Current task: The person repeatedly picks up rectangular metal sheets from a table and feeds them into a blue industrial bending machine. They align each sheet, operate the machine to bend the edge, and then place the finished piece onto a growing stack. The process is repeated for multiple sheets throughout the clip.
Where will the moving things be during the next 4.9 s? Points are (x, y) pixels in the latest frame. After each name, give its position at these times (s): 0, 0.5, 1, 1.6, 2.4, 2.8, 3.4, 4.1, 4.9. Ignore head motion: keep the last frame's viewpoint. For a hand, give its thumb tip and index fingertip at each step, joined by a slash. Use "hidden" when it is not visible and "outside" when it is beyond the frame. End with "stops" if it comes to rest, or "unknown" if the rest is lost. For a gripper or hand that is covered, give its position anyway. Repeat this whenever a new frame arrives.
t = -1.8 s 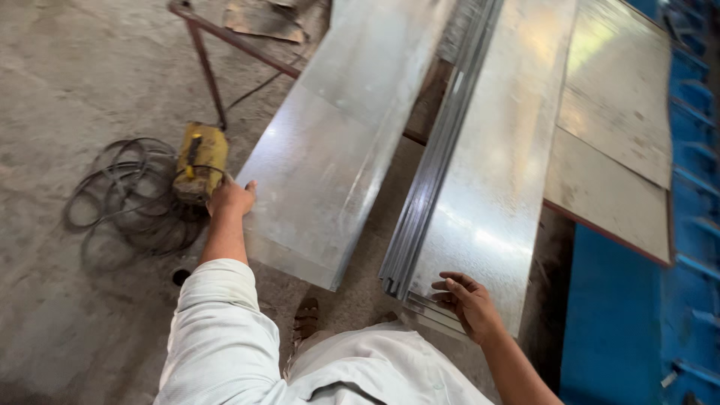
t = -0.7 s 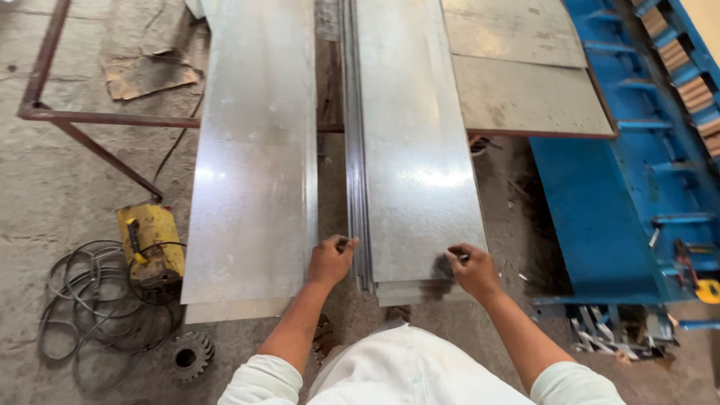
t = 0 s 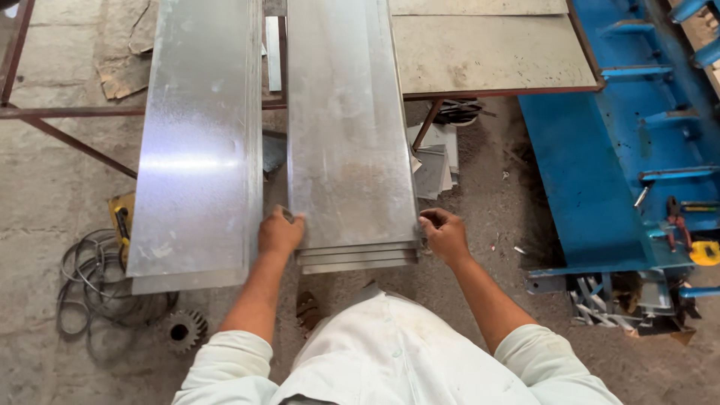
long galvanized metal sheet: (347, 118) (368, 91) (378, 37) (455, 47) (586, 43) (675, 43) outside outside outside
left hand: (303, 215)/(287, 214) (329, 225)/(339, 236) (324, 207)/(329, 223) (403, 290)/(397, 278) (494, 164)/(487, 158) (527, 194)/(514, 195) (595, 202)/(588, 203) (605, 204)/(599, 208) (641, 193)/(635, 201)
right hand: (421, 219)/(421, 216) (426, 227)/(423, 224) (403, 244)/(378, 229) (453, 192)/(440, 192) (558, 182)/(556, 171) (584, 193)/(578, 194) (653, 205)/(647, 212) (708, 211)/(714, 209) outside

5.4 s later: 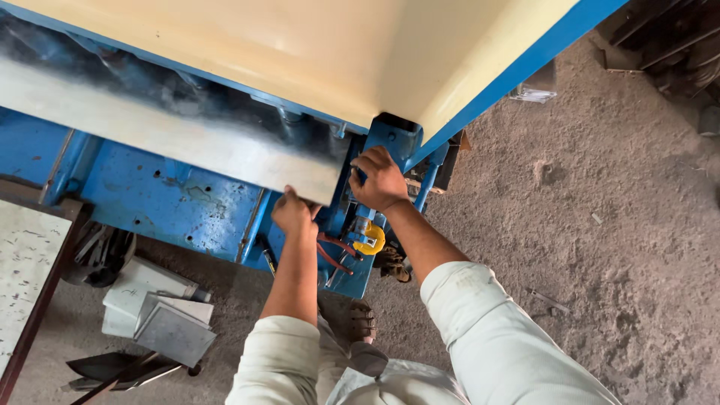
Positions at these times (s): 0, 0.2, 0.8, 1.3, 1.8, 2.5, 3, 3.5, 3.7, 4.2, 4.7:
long galvanized metal sheet: (158, 118) (161, 126) (176, 132) (183, 131) (207, 137) (182, 135) (177, 128) (194, 134) (196, 129) (178, 131) (174, 128)
left hand: (285, 188)/(297, 189) (273, 203)/(287, 205) (281, 201)/(294, 202) (280, 202)/(290, 210) (298, 200)/(296, 205) (302, 204)/(296, 205) stops

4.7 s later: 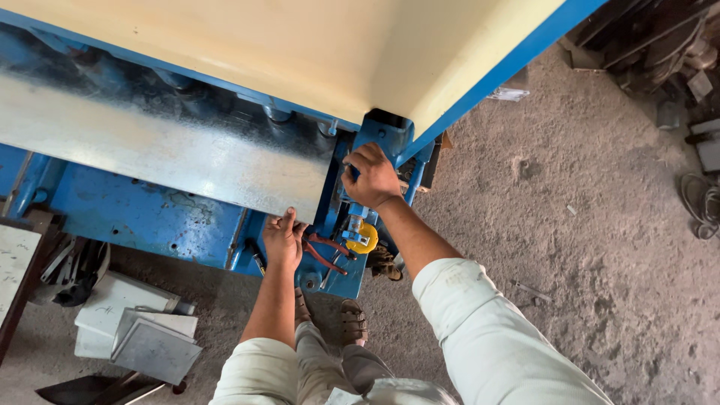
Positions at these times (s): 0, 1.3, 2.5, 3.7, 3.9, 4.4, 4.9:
long galvanized metal sheet: (152, 133) (147, 131) (131, 126) (124, 130) (128, 132) (133, 134) (135, 137)
right hand: (349, 169)/(348, 163) (349, 166)/(348, 161) (335, 174)/(339, 163) (332, 173)/(332, 153) (330, 175)/(332, 150) (338, 172)/(345, 164) (337, 173)/(346, 168)

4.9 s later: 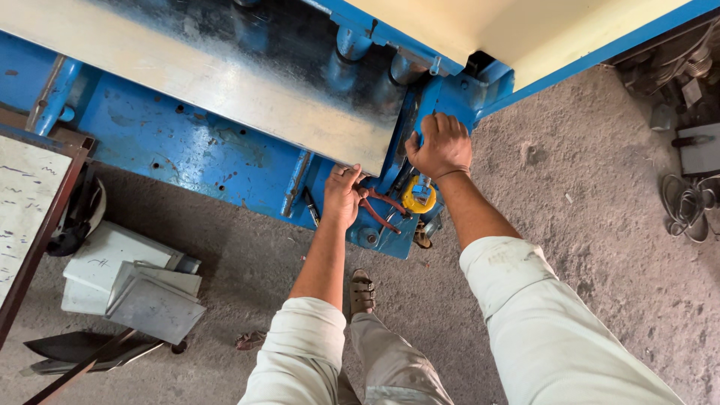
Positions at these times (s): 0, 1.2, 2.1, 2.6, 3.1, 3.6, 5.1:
long galvanized metal sheet: (202, 62) (224, 57) (251, 50) (263, 35) (278, 20) (210, 60) hidden
left hand: (358, 165)/(355, 164) (359, 166)/(356, 165) (359, 167)/(356, 167) (357, 169)/(353, 171) (353, 170)/(352, 173) (333, 210)/(335, 219) outside
right hand: (416, 134)/(428, 130) (419, 136)/(430, 128) (421, 134)/(431, 126) (421, 137)/(432, 129) (420, 143)/(429, 136) (413, 148)/(433, 138) outside

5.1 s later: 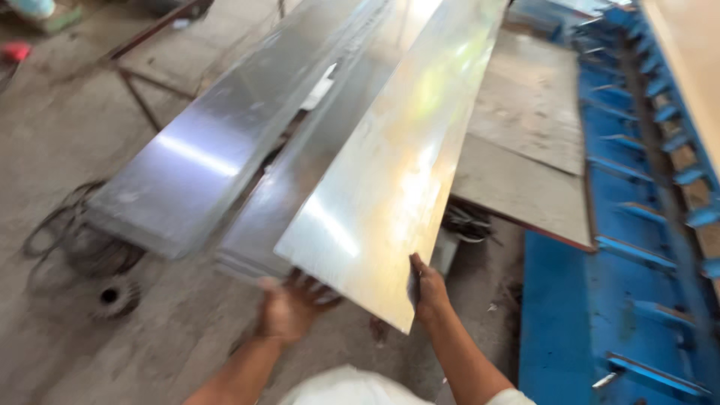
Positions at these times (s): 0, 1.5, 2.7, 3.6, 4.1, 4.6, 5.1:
long galvanized metal sheet: (399, 158) (283, 69) (273, 82) (273, 82) (273, 82) hidden hidden
long galvanized metal sheet with AM/NS INDIA stamp: (298, 169) (298, 169) (371, 115) (405, 133) (479, 142) (452, 180) (549, 172)
left hand: (275, 282)/(319, 255) (226, 135)/(195, 124) (303, 216)/(290, 212) (329, 229)/(324, 223) (422, 263)/(409, 247) (378, 288)/(369, 289) (469, 307)/(466, 310)
right hand: (414, 258)/(399, 261) (371, 217)/(366, 219) (360, 227)/(362, 224) (365, 267)/(365, 272) (467, 266)/(441, 262) (446, 303)/(443, 312) (564, 305)/(575, 311)

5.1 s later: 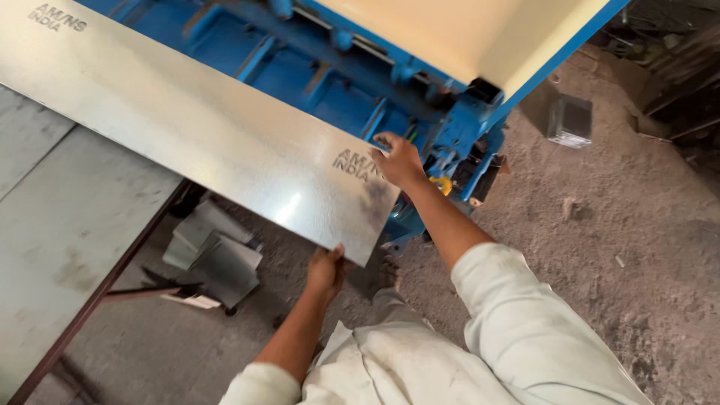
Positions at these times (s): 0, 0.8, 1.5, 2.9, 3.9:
long galvanized metal sheet with AM/NS INDIA stamp: (191, 124) (291, 52) (315, 59) (320, 69) (295, 60)
left hand: (339, 245)/(340, 246) (373, 152)/(371, 150) (390, 138)/(385, 141) (380, 145)/(376, 150) (382, 148)/(380, 154)
right hand: (372, 152)/(378, 139) (412, 143)/(418, 138) (421, 132)/(425, 132) (425, 125)/(428, 120) (427, 126)/(429, 118)

